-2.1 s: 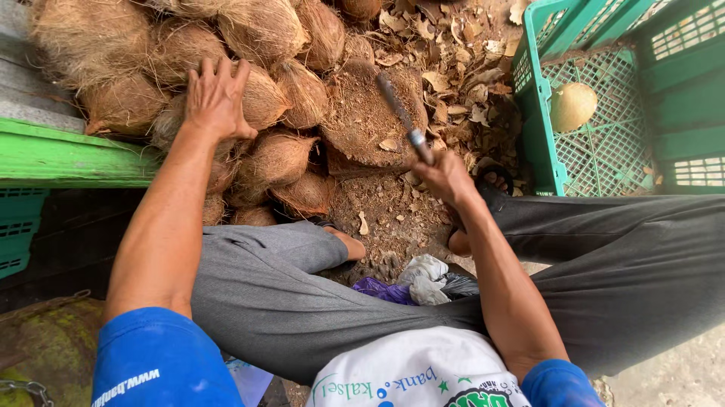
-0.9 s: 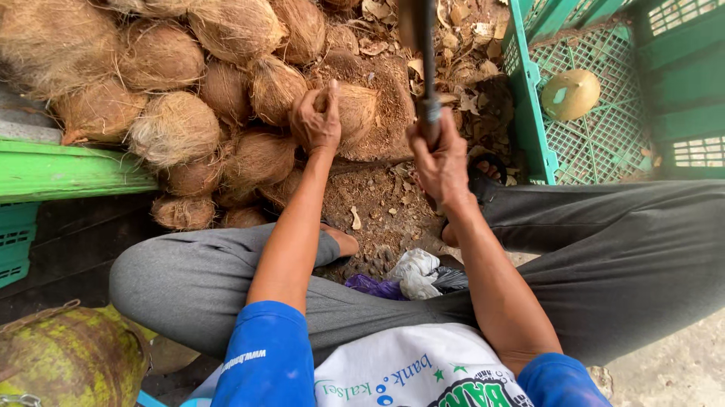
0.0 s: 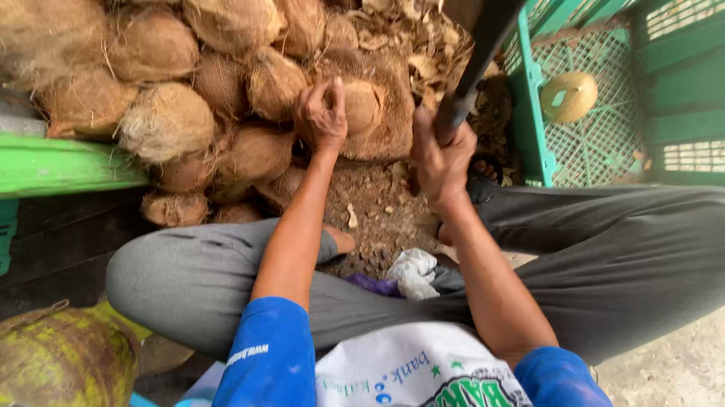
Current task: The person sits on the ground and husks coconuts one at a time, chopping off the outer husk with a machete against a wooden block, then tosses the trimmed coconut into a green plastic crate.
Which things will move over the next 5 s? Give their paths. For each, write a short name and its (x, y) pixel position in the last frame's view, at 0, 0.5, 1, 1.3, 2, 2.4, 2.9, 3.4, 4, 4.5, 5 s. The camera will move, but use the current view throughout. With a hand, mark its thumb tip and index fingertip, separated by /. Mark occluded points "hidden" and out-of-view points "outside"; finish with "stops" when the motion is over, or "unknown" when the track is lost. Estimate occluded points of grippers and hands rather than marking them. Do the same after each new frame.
brown coconut: (353, 109) (353, 106) (346, 110) (336, 110) (335, 113) (341, 115) (328, 115) (319, 125) (338, 120) (364, 133) (380, 147)
wooden-handled machete: (453, 107) (425, 122) (399, 130) (386, 128) (402, 112) (400, 117) (376, 136) (392, 110) (393, 138) (428, 159) (447, 168)
left hand: (335, 83)/(328, 90) (337, 84)/(329, 88) (341, 91)/(300, 80) (341, 95)/(313, 54) (326, 100)/(305, 84) (333, 100)/(317, 91) (325, 103)/(299, 94) (335, 121)/(287, 93) (322, 83)/(312, 90) (342, 110)/(325, 121) (352, 119)/(335, 120)
right hand: (413, 127)/(413, 149) (401, 135)/(403, 148) (386, 150)/(397, 167) (375, 151)/(389, 167) (387, 140)/(390, 155) (382, 142)/(389, 158) (369, 164)/(379, 169) (381, 137)/(395, 150) (386, 160)/(384, 165) (417, 181)/(419, 194) (424, 190)/(435, 206)

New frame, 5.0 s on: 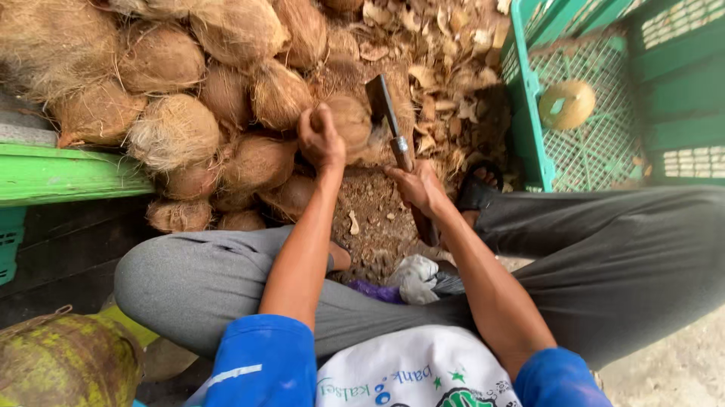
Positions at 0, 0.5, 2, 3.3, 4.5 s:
brown coconut: (343, 124) (318, 116) (318, 105) (322, 96) (314, 123)
wooden-handled machete: (400, 144) (376, 139) (378, 128) (388, 117) (376, 143)
left hand: (314, 96)/(303, 99) (301, 86)/(275, 96) (301, 86)/(285, 71) (299, 63)/(301, 91) (302, 103)/(284, 101)
right hand: (378, 164)/(388, 179) (374, 162)/(373, 171) (373, 160)/(380, 168) (377, 147)/(374, 152) (378, 168)/(384, 177)

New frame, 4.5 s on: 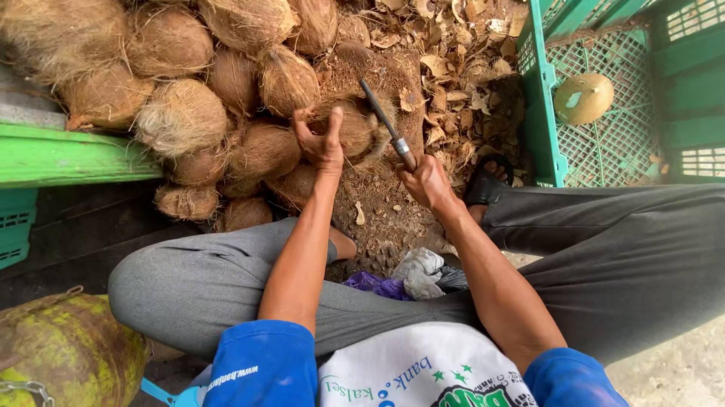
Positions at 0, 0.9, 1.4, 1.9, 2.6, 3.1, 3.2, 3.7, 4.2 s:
wooden-handled machete: (401, 146) (417, 122) (416, 135) (386, 151) (390, 141) (438, 103) (452, 98) stops
strip of coconut husk fiber: hidden (374, 119) (374, 119) (374, 119) (374, 119) (374, 119) (374, 119) (374, 119) (368, 147)
left hand: (334, 111)/(314, 108) (325, 97)/(318, 101) (318, 98)/(310, 112) (311, 98)/(309, 110) (304, 100)/(306, 114) (306, 102)/(305, 106) (306, 106)/(308, 110) (306, 114)/(307, 112) (340, 138)/(325, 106)
right hand: (404, 170)/(410, 178) (396, 146)/(414, 166) (390, 147)/(401, 167) (383, 177)/(387, 182) (378, 159)/(385, 172) (424, 124)/(426, 135) (440, 122)/(441, 129) (405, 118)/(397, 89) (370, 132)/(382, 133)

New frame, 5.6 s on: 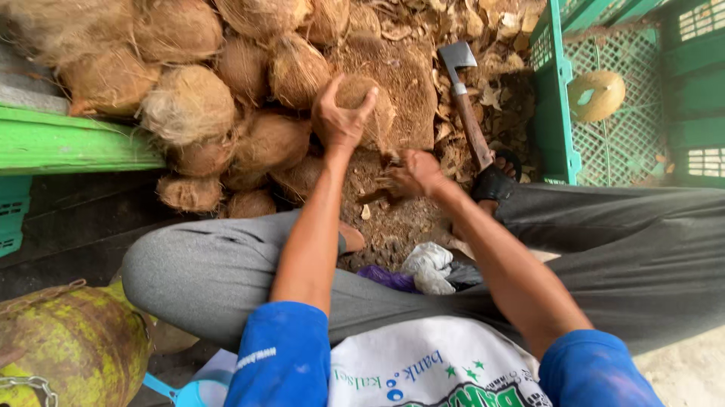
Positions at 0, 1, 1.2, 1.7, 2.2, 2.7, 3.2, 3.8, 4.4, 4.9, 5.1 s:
brown coconut: (360, 110) (360, 104) (358, 110) (357, 105) (369, 104) (371, 98) (368, 98) (370, 99) (368, 99) stops
wooden-handled machete: (460, 89) (460, 89) (459, 88) (457, 70) (478, 32) (473, 100) (461, 106) (416, 121) stops
left hand: (373, 91)/(344, 75) (378, 91)/(342, 76) (369, 90)/(337, 89) (357, 86)/(338, 73) (341, 60)/(349, 87) (345, 63)/(352, 87) (343, 69)/(350, 92) (342, 62)/(348, 90) (341, 67)/(347, 92) (351, 59)/(356, 84) (342, 67)/(347, 90)
right hand: (395, 170)/(403, 159) outside (453, 108)/(480, 97) (447, 111)/(466, 89) (457, 100)/(466, 78) (448, 141)/(449, 127) (431, 138)/(437, 147) (410, 149)/(410, 158) (410, 146)/(413, 156) (411, 149)/(414, 158) (417, 152)/(413, 156)

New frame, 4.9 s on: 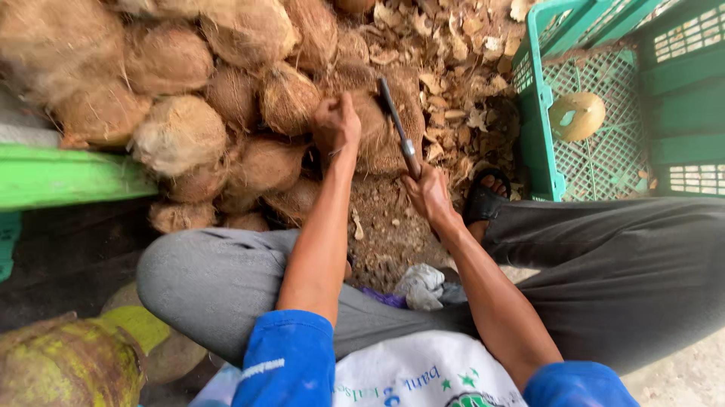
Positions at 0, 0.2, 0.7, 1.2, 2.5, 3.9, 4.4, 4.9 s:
wooden-handled machete: (408, 148) (405, 148) (422, 150) (418, 138) (403, 156) (436, 135) (399, 147) (403, 141)
left hand: (340, 91)/(346, 114) (332, 98)/(337, 119) (326, 96)/(327, 119) (345, 112)/(318, 113) (337, 108)/(316, 110) (337, 79)/(327, 95) (339, 81)/(343, 101) (342, 85)/(348, 106)
right hand: (400, 175)/(404, 184) (407, 177)/(403, 181) (417, 174)/(430, 185) (404, 163)/(411, 179) (402, 182)/(411, 189) (406, 150)/(411, 167) (392, 163)/(396, 174) (393, 158)/(403, 171)

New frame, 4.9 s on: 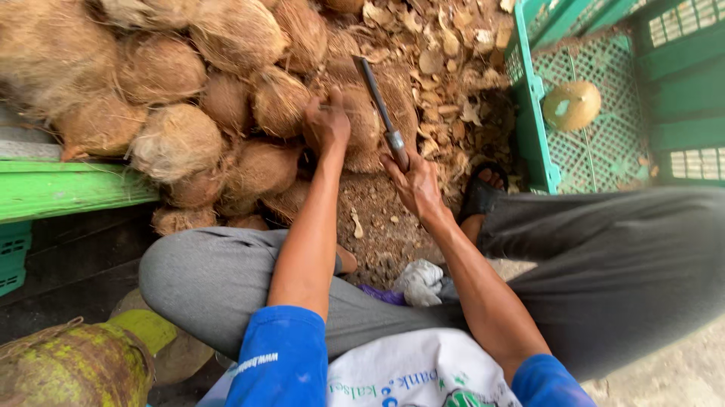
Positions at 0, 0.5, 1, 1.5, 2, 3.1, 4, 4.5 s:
wooden-handled machete: (394, 140) (398, 142) (404, 152) (399, 143) (410, 124) (409, 157) (404, 142) (414, 132)
left hand: (333, 87)/(340, 107) (340, 86)/(330, 109) (330, 96)/(329, 105) (330, 84)/(325, 97) (330, 90)/(333, 109) (339, 100)/(339, 96) (338, 86)/(339, 104) (340, 84)/(340, 103)
right hand: (386, 157)/(397, 170) (390, 165)/(402, 183) (393, 174)/(403, 186) (391, 161)/(406, 178) (393, 150)/(408, 167) (397, 172)/(408, 182) (392, 161)/(407, 179) (395, 155)/(407, 171)

